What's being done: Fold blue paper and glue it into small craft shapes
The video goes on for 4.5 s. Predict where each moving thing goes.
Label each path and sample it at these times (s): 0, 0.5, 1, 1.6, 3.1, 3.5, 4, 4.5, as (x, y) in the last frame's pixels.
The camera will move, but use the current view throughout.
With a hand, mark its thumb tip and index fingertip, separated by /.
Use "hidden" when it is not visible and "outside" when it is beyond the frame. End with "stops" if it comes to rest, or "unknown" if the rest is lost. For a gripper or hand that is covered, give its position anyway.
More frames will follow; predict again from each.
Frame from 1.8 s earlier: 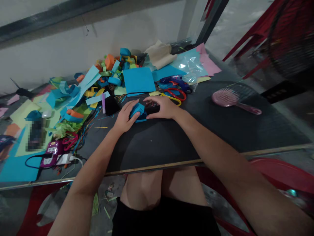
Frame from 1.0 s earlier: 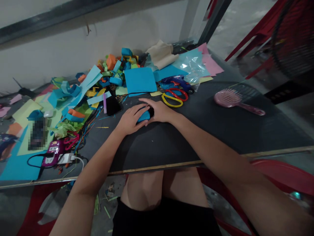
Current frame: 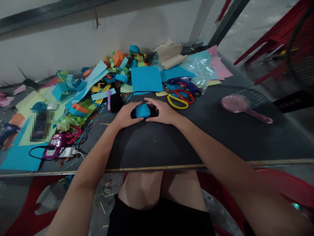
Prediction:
purple pen: (109, 100) (109, 99) (122, 89) (126, 95) (163, 97) (162, 98) (165, 97) (162, 103)
left hand: (144, 119)/(143, 102) (112, 97)/(102, 92) (119, 98)/(118, 93) (126, 102)/(126, 95) (136, 116)/(133, 101) (142, 117)/(140, 100) (145, 118)/(143, 102) (146, 119)/(142, 104)
right hand: (146, 120)/(143, 99) (147, 118)/(145, 94) (150, 107)/(148, 102) (148, 108)/(148, 111) (171, 85)/(168, 104) (166, 89)/(166, 104) (178, 83)/(169, 105) (166, 90)/(164, 111)

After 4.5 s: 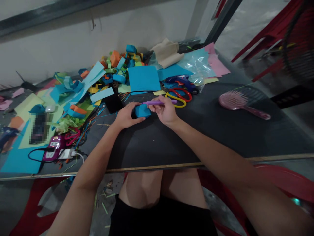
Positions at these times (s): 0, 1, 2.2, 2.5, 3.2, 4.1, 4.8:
right hand: (163, 89)/(162, 110) (159, 87)/(159, 106) (144, 104)/(154, 107) (145, 103)/(154, 107) (145, 101)/(153, 106) (150, 99)/(158, 103) (150, 100)/(159, 103)

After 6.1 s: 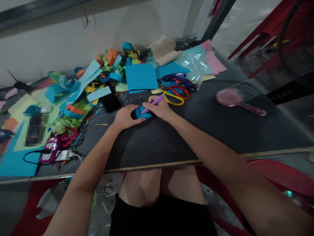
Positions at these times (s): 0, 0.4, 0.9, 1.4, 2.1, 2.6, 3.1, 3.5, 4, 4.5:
purple pen: (153, 104) (155, 103) (159, 100) (156, 103) (156, 104) (155, 103) (158, 101) stops
right hand: (142, 104)/(151, 108) (147, 105)/(154, 107) (151, 100)/(158, 102) (147, 103)/(155, 106) (146, 104)/(154, 107) (147, 104)/(154, 106) (149, 102)/(157, 105) stops

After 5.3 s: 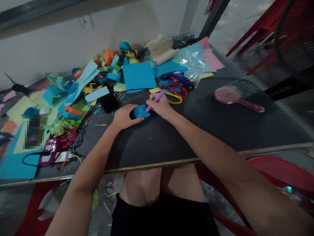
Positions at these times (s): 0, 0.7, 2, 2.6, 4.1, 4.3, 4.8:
purple pen: (155, 101) (157, 98) (152, 104) (155, 102) (148, 105) stops
left hand: (143, 119)/(138, 107) (143, 119)/(139, 106) (144, 119)/(139, 106) (143, 119)/(138, 106) (136, 120)/(133, 109) (138, 119)/(134, 107) (140, 122)/(136, 99)
right hand: (146, 102)/(154, 105) (149, 99)/(156, 102) (140, 103)/(149, 107) (146, 104)/(153, 105) (142, 123)/(143, 107) (141, 124)/(142, 107) (142, 122)/(140, 106)

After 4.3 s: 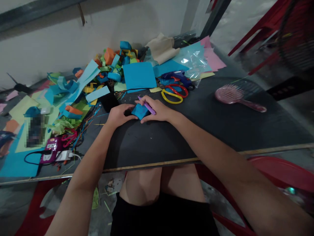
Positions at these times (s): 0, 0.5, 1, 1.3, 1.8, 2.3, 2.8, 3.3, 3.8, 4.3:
left hand: (139, 119)/(134, 107) (140, 121)/(136, 99) (138, 118)/(137, 100) (140, 121)/(140, 101) (140, 117)/(136, 102) (140, 118)/(136, 104) (139, 119)/(136, 103) (134, 124)/(135, 103) (139, 117)/(136, 105) (138, 117)/(135, 104)
right hand: (141, 124)/(142, 107) (142, 122)/(141, 105) (141, 122)/(141, 102) (142, 122)/(141, 104) (142, 118)/(144, 101) (143, 119)/(143, 103) (145, 119)/(146, 103) (144, 124)/(143, 107) (142, 119)/(144, 103) (141, 118)/(144, 103)

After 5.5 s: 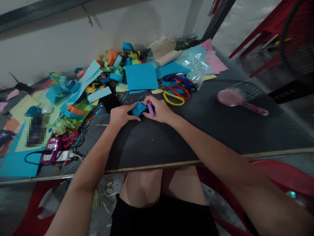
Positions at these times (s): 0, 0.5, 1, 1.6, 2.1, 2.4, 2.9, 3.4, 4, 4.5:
purple pen: (150, 107) (149, 109) (148, 108) (151, 107) (151, 105) (150, 105) (150, 105) (152, 102) (160, 97) (156, 100)
left hand: (140, 119)/(136, 103) (138, 119)/(135, 109) (139, 120)/(136, 108) (138, 119)/(136, 106) (136, 114)/(135, 101) (136, 115)/(135, 102) (136, 116)/(135, 101) (136, 114)/(132, 98) (123, 99)/(121, 90) (126, 100)/(123, 100)
right hand: (144, 115)/(146, 106) (142, 122)/(144, 107) (144, 121)/(144, 107) (145, 119)/(146, 106) (146, 116)/(147, 105) (146, 116)/(146, 107) (145, 116)/(145, 105) (141, 114)/(146, 102) (161, 89)/(161, 94) (157, 91)/(158, 99)

